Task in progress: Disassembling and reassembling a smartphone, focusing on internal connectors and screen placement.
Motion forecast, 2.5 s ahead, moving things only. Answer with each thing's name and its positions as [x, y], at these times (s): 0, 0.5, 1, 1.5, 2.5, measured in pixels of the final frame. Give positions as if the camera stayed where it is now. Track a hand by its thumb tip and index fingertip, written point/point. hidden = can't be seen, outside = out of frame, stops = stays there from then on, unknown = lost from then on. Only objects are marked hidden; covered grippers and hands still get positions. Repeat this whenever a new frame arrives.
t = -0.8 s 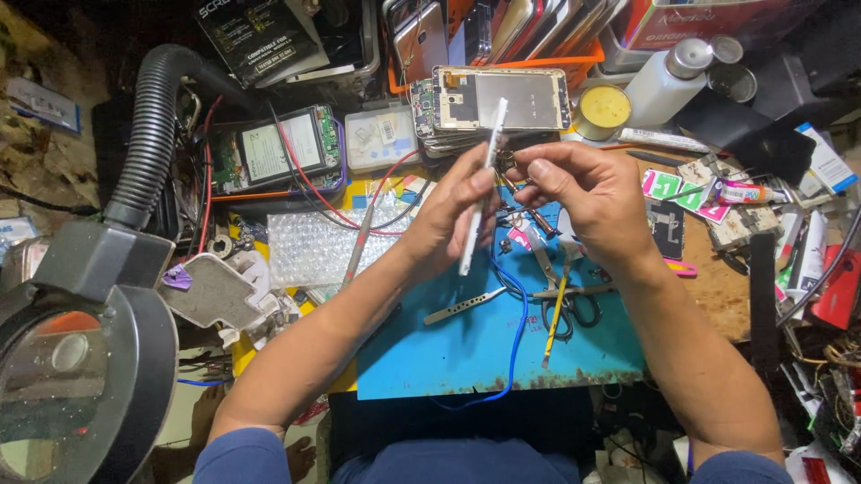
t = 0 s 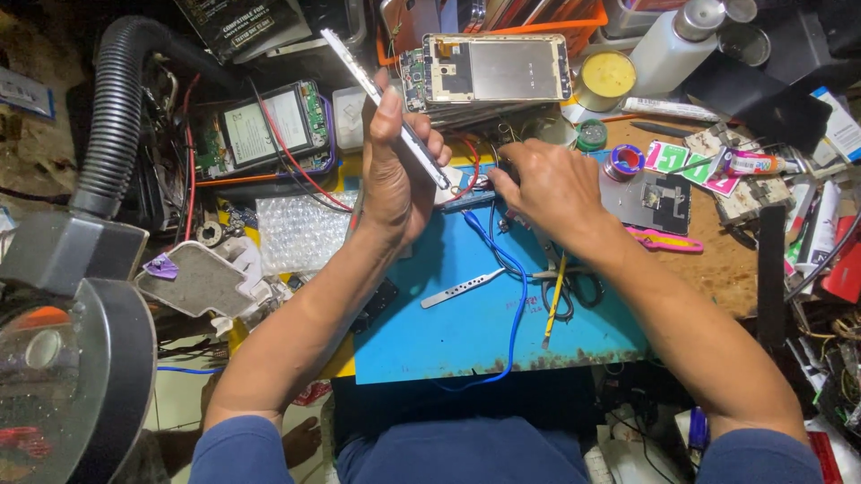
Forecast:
opened white smartphone: [386, 110] [392, 111] [379, 114] [454, 154] [475, 175]
left hand: [388, 105]/[386, 71] [396, 108]/[397, 83] [373, 110]/[390, 81] [437, 157]/[472, 197] [472, 184]/[494, 210]
right hand: [491, 172]/[509, 161] [475, 229]/[487, 215] [481, 184]/[485, 179] [491, 133]/[492, 126] [510, 156]/[514, 148]

